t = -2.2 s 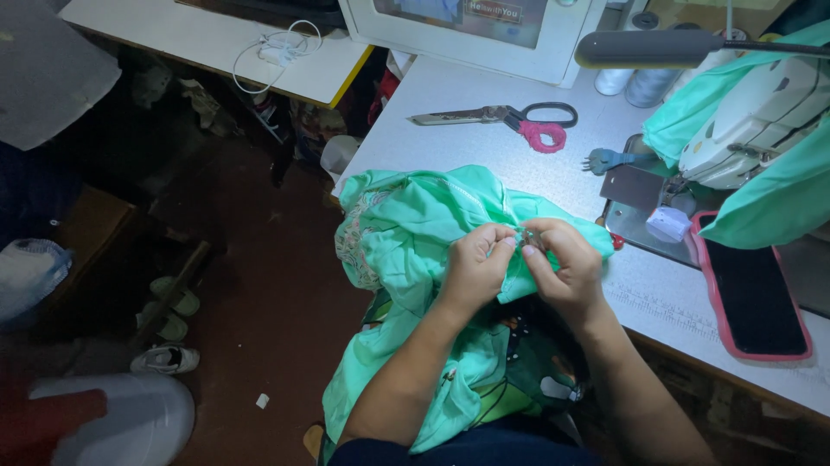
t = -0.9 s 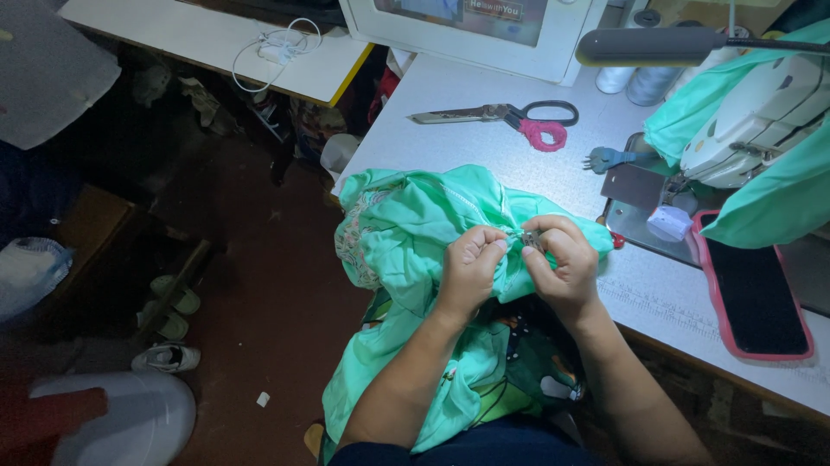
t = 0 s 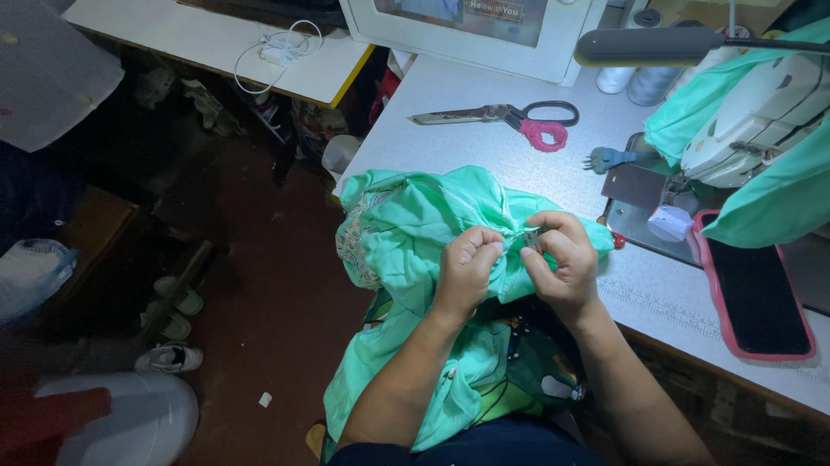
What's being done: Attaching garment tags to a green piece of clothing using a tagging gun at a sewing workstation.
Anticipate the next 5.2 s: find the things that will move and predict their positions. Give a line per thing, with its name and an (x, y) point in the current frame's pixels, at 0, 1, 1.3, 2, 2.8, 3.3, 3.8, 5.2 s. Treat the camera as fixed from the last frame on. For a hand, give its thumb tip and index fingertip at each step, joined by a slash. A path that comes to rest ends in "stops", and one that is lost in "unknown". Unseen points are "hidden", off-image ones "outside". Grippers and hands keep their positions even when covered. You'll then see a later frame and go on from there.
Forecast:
left hand: (497, 243)/(505, 242) (513, 243)/(514, 231) (510, 242)/(510, 237) (499, 238)/(505, 238) (511, 249)/(514, 252) (509, 252)/(510, 245) (497, 251)/(511, 246) (493, 231)/(498, 218)

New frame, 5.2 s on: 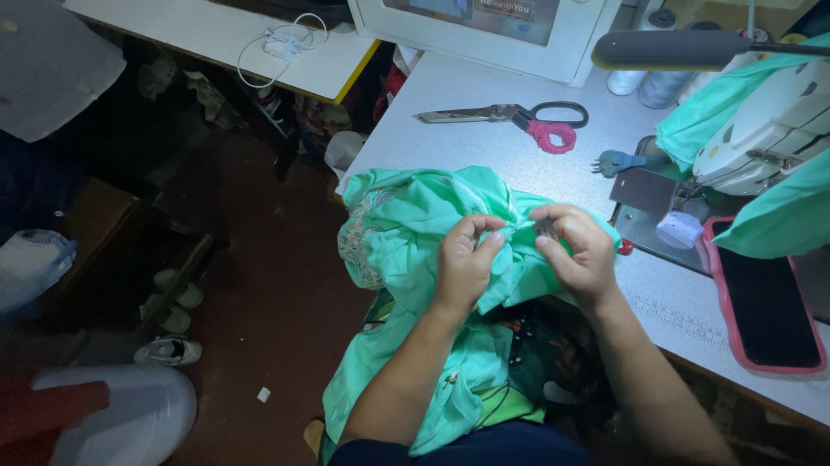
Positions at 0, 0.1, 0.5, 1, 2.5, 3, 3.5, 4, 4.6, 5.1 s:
mint green garment with lace trim: (427, 256) (427, 253) (427, 239) (431, 233) stops
small metal razor blade: (545, 229) (542, 217) (544, 201) (570, 189) (531, 202) stops
left hand: (500, 233)/(505, 220) (500, 225)/(504, 210) (502, 204)/(506, 188) (511, 205)/(517, 202) (499, 199)/(505, 202) (502, 201)/(508, 206) stops
right hand: (535, 236)/(553, 250) (533, 225)/(550, 237) (534, 207)/(552, 217) (563, 195)/(568, 215) (525, 208)/(540, 223) stops

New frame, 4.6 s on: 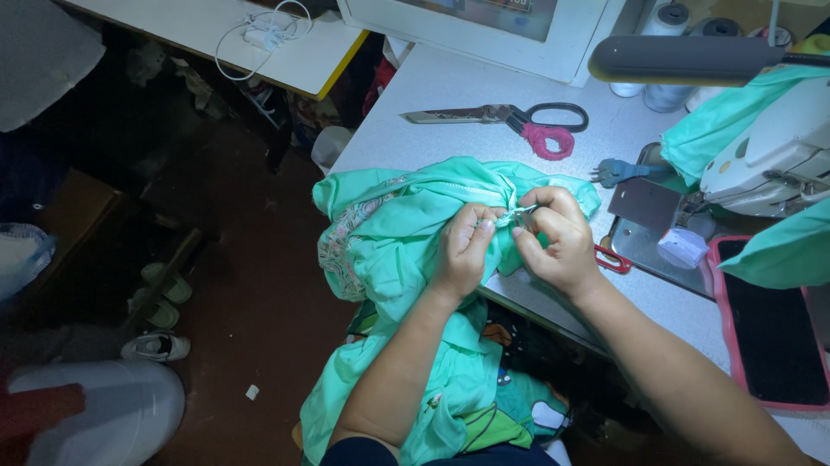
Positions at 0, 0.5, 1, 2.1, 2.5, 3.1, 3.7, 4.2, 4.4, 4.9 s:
small metal razor blade: (521, 220) (518, 220) (521, 222) (527, 213) (539, 207) (520, 220) (516, 221) (523, 222) (519, 222) (516, 224)
left hand: (487, 217)/(496, 223) (488, 217)/(496, 225) (486, 216)/(494, 225) (484, 213)/(492, 218) (522, 230)/(504, 221) (496, 214)/(505, 219) stops
right hand: (518, 222)/(535, 239) (514, 224)/(530, 239) (519, 224)/(533, 239) (519, 223)/(543, 236) (527, 219)/(556, 233) (517, 224)/(533, 235) stops

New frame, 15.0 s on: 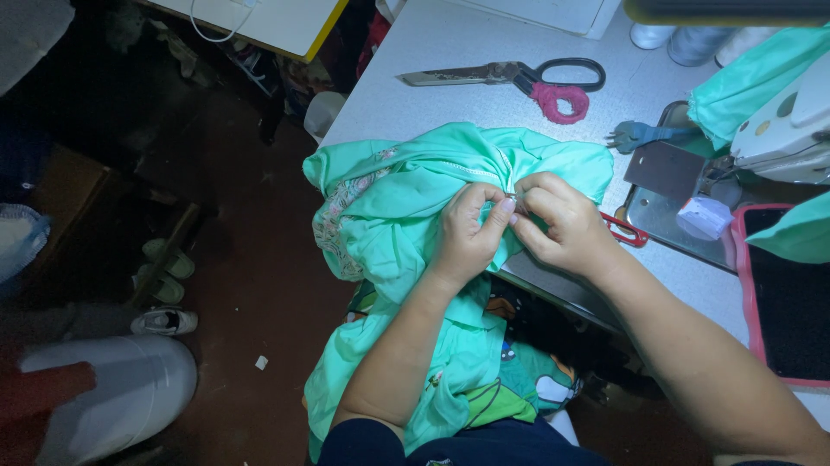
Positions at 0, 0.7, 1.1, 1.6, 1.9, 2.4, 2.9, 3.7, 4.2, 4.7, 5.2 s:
small metal razor blade: (516, 205) (516, 205) (515, 205) (517, 208) (516, 210) (517, 210) (517, 210) (539, 192) (543, 193) (552, 186) (528, 206)
right hand: (505, 210)/(525, 219) (505, 212)/(525, 221) (505, 212)/(523, 220) (506, 212)/(524, 220) (506, 213)/(523, 221) (506, 215)/(524, 221) (509, 214)/(525, 219) (532, 196)/(547, 212) (531, 202)/(550, 217) (542, 190)/(562, 209) (520, 208)/(538, 223)

